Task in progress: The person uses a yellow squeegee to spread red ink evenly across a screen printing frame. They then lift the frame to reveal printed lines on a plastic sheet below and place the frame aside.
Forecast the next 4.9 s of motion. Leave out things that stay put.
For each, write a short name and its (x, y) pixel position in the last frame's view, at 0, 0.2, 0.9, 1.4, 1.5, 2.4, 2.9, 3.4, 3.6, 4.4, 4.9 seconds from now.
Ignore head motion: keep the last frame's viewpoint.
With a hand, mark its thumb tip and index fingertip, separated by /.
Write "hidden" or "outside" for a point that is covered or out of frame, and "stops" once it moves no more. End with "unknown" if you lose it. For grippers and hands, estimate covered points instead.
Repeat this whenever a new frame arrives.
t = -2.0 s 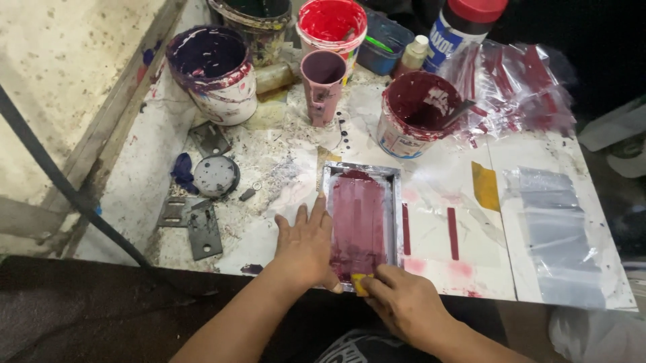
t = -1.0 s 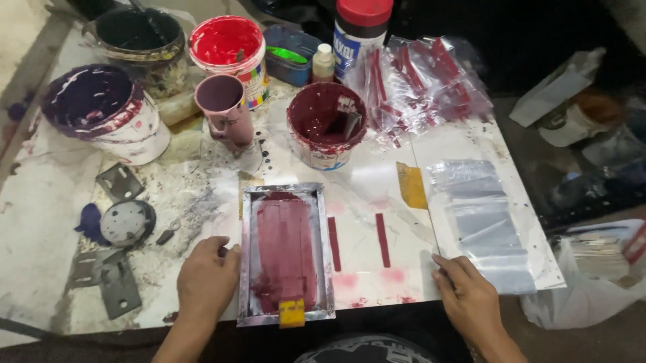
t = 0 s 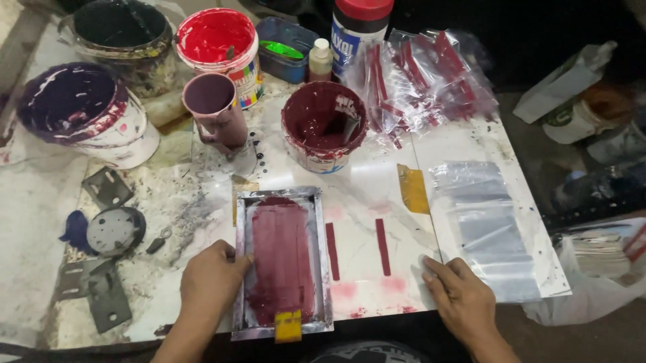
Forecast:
yellow squeegee: (288, 326) (288, 326) (192, 321) (161, 306) (161, 306) (154, 308) stops
metal screen printing frame: (282, 262) (283, 260) (195, 245) (166, 241) (166, 241) (159, 236) stops
left hand: (248, 257)/(234, 264) (246, 255)/(235, 266) (150, 246)/(147, 254) (98, 246)/(106, 246) (100, 248)/(109, 246) (256, 258)/(246, 259) (257, 256)/(253, 259) (261, 257)/(255, 261) (260, 257)/(256, 264) (267, 259)/(262, 263) (271, 242)/(264, 237)
right hand: (428, 277)/(427, 259) (430, 277)/(428, 258) (432, 276)/(430, 259) (433, 276)/(432, 258) (433, 277)/(432, 258) (426, 249)/(430, 235) (429, 248)/(429, 242) (430, 247)/(428, 246) stops

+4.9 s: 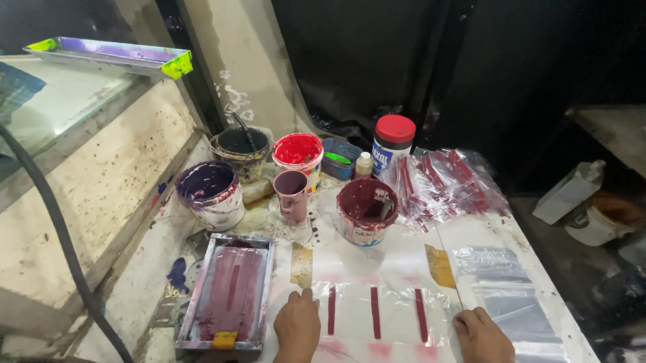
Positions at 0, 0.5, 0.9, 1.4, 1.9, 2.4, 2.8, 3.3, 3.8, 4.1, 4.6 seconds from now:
clear plastic sheet with red stripes: (376, 313) (374, 314) (393, 298) (456, 210) (449, 184) (473, 175) (440, 204) (450, 174) (435, 174) stops
left hand: (314, 303)/(309, 299) (311, 301)/(307, 305) (323, 291)/(319, 300) (404, 184)/(396, 187) (424, 159)/(421, 161) (455, 146)/(445, 151) (409, 171)/(401, 172) (399, 163)/(396, 164) (388, 160)/(387, 162) (378, 164)/(375, 167) (393, 182)/(384, 171)
right hand: (458, 321)/(458, 325) (457, 320)/(457, 323) (484, 306)/(484, 307) (539, 207)/(536, 206) (478, 232)/(478, 216) (448, 227)/(438, 226) (463, 235)/(462, 237) (507, 180)/(507, 185) (485, 169)/(484, 167) (492, 165)/(499, 161) (506, 241)/(507, 229)

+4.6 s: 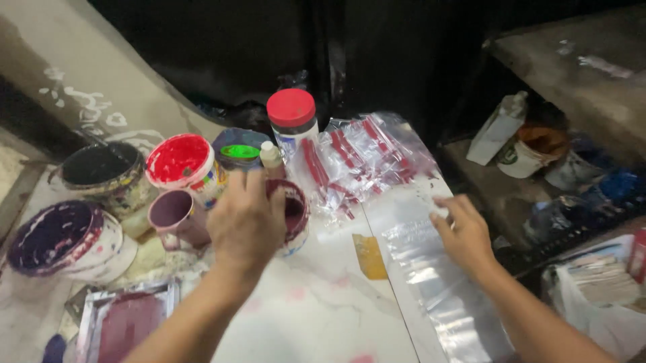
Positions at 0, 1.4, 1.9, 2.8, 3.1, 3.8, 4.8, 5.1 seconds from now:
blank clear plastic sheet: hidden (430, 284) (428, 298) (400, 302) (391, 304) (365, 333) (356, 329) (339, 319)
blank clear plastic sheet: hidden hidden hidden hidden hidden (406, 288) (432, 289) (443, 284)
left hand: (277, 192)/(262, 181) outside (352, 362)/(347, 343) (381, 294)/(382, 300) (374, 292)/(369, 317) (359, 342)/(349, 354) (339, 332)/(342, 345) (310, 341)/(319, 343)
right hand: (434, 216)/(434, 202) (454, 310)/(451, 298) (438, 309)/(437, 304) (440, 334)/(434, 315) (431, 319)/(413, 304) (418, 315)/(425, 290) (453, 256)/(448, 236) (454, 252)/(450, 230)

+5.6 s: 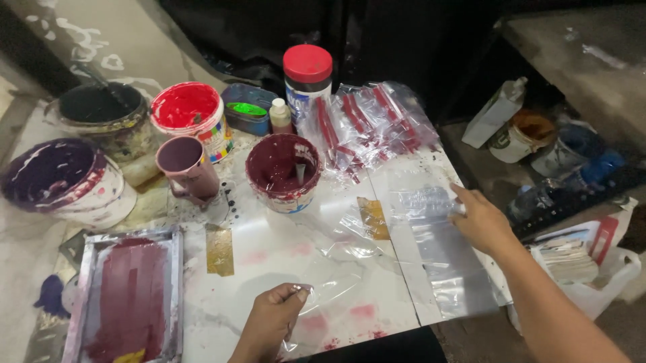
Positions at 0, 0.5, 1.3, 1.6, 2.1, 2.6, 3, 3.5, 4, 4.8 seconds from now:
blank clear plastic sheet: (338, 272) (340, 272) (336, 275) (319, 294) (303, 294) (304, 281) (310, 284) stops
left hand: (305, 288)/(312, 293) (303, 289)/(314, 288) (304, 291)/(316, 289) (277, 287)/(298, 290) (270, 302)/(277, 287) (245, 306)/(247, 291) (234, 301)/(239, 297) (228, 296)/(231, 292) (231, 298)/(220, 282) (344, 320)/(338, 287)
right hand: (455, 211)/(453, 182) (409, 288)/(408, 270) (387, 311)/(371, 285) (369, 299)/(344, 273) (360, 309)/(347, 269) (381, 283)/(376, 267) (388, 284)/(384, 273) (396, 281)/(394, 272) (396, 283)/(396, 269) (390, 286)/(394, 271)

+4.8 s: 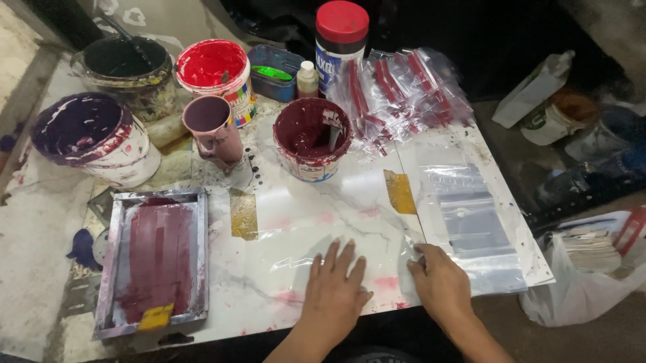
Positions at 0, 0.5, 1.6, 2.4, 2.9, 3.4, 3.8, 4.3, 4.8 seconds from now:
blank clear plastic sheet: (333, 254) (323, 254) stops
left hand: (367, 292)/(363, 260) (388, 257)/(382, 259) (369, 252)/(376, 258) (370, 261)/(369, 268) (373, 248)/(375, 250) stops
right hand: (413, 262)/(418, 248) (398, 272)/(393, 264) (381, 273)/(373, 258) (370, 250)/(368, 243) (404, 229)/(402, 234) (400, 237)/(403, 226) (396, 246)/(402, 244) (398, 245)/(416, 239) (402, 241)/(411, 235)

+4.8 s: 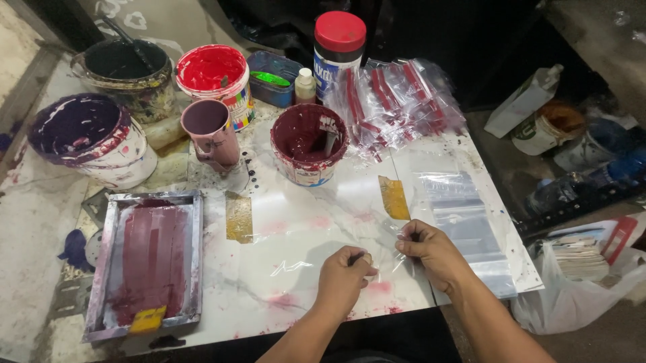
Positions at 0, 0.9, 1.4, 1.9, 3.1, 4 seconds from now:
left hand: (366, 256)/(370, 256) (390, 237)/(383, 217) (382, 236)/(380, 238) stops
right hand: (396, 246)/(406, 239) (394, 250)/(393, 241) (396, 253)/(399, 241) (417, 231)/(409, 226) (410, 258)/(406, 265) (415, 275)/(420, 287)

